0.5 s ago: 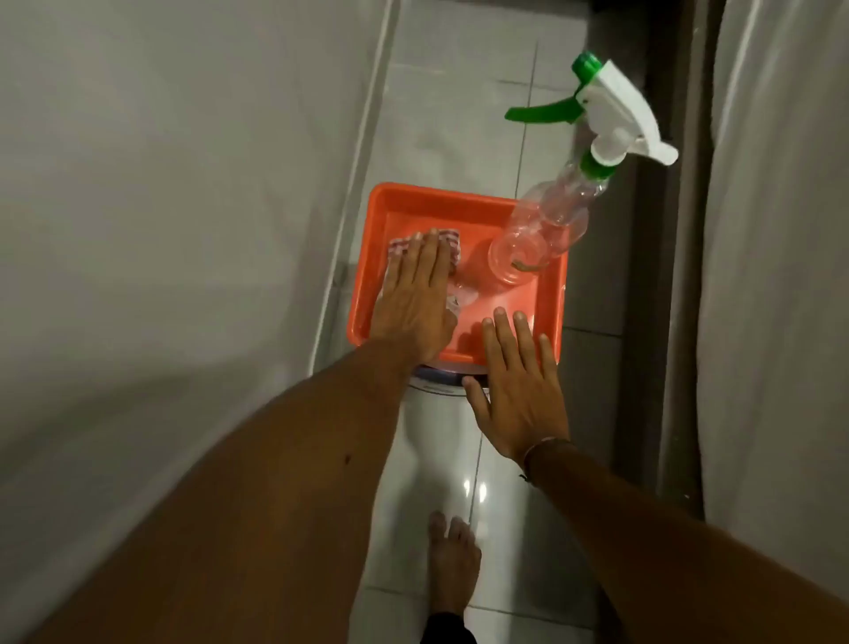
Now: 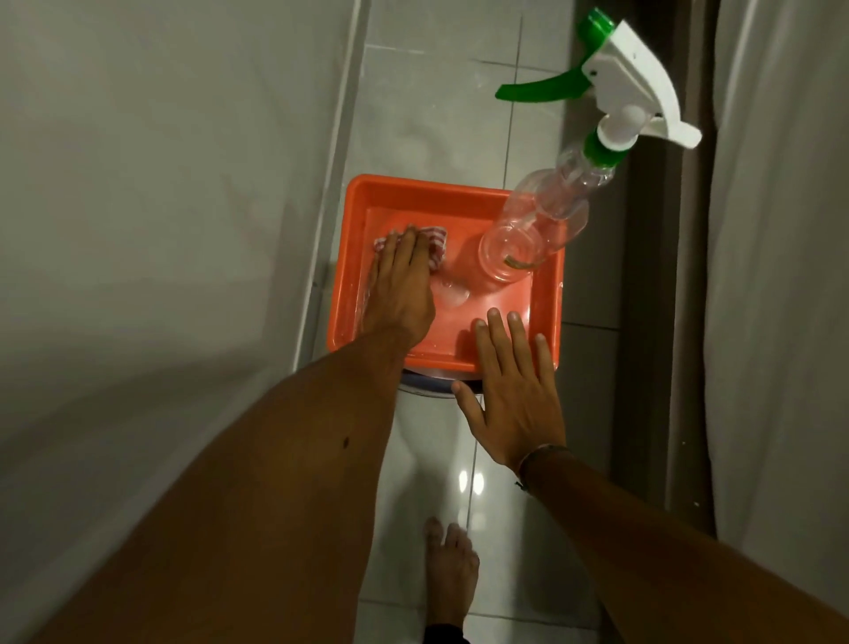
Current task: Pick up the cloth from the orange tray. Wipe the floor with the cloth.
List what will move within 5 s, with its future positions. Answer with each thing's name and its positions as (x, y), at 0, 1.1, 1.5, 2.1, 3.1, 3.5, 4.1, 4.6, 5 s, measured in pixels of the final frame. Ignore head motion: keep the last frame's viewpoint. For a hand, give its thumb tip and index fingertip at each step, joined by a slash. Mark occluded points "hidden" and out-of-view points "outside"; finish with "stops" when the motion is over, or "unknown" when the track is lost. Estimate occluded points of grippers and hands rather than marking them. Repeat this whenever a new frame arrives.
red and white checkered cloth: (409, 259) (328, 591) (332, 540) (311, 512) outside (299, 592) (306, 546) (305, 551) (309, 531)
left hand: (421, 281)/(417, 227) (340, 608)/(332, 562) (356, 562)/(340, 528) (324, 531)/(314, 497) outside/(289, 638) (314, 615)/(300, 580) (320, 567)/(305, 534) stops
right hand: (459, 378)/(487, 321) outside/(419, 604) (386, 609)/(413, 559) stops

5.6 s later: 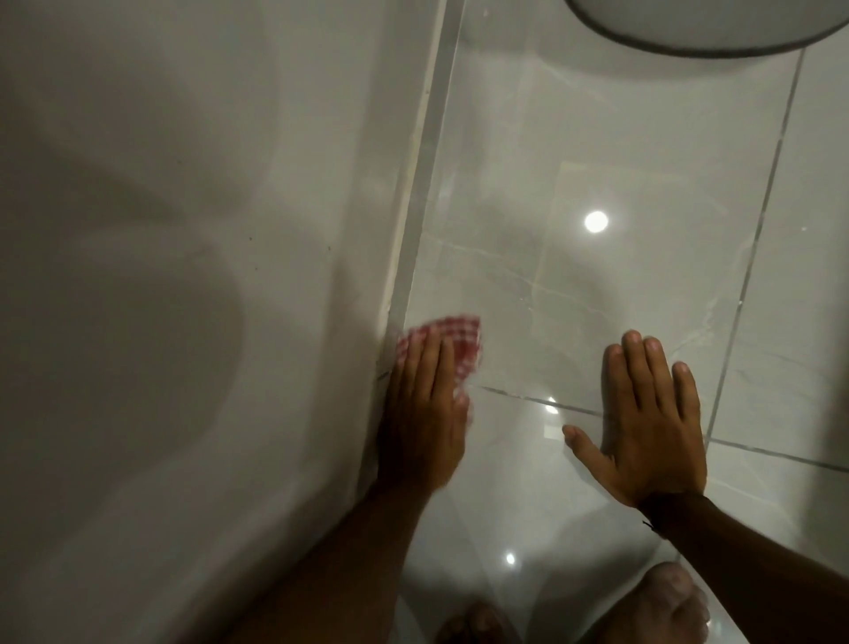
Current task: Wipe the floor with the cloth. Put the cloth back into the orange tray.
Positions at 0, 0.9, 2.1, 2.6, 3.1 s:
red and white checkered cloth: (439, 361) (461, 238) outside hidden outside
left hand: (461, 381)/(444, 332) (477, 266)/(457, 221) outside unknown

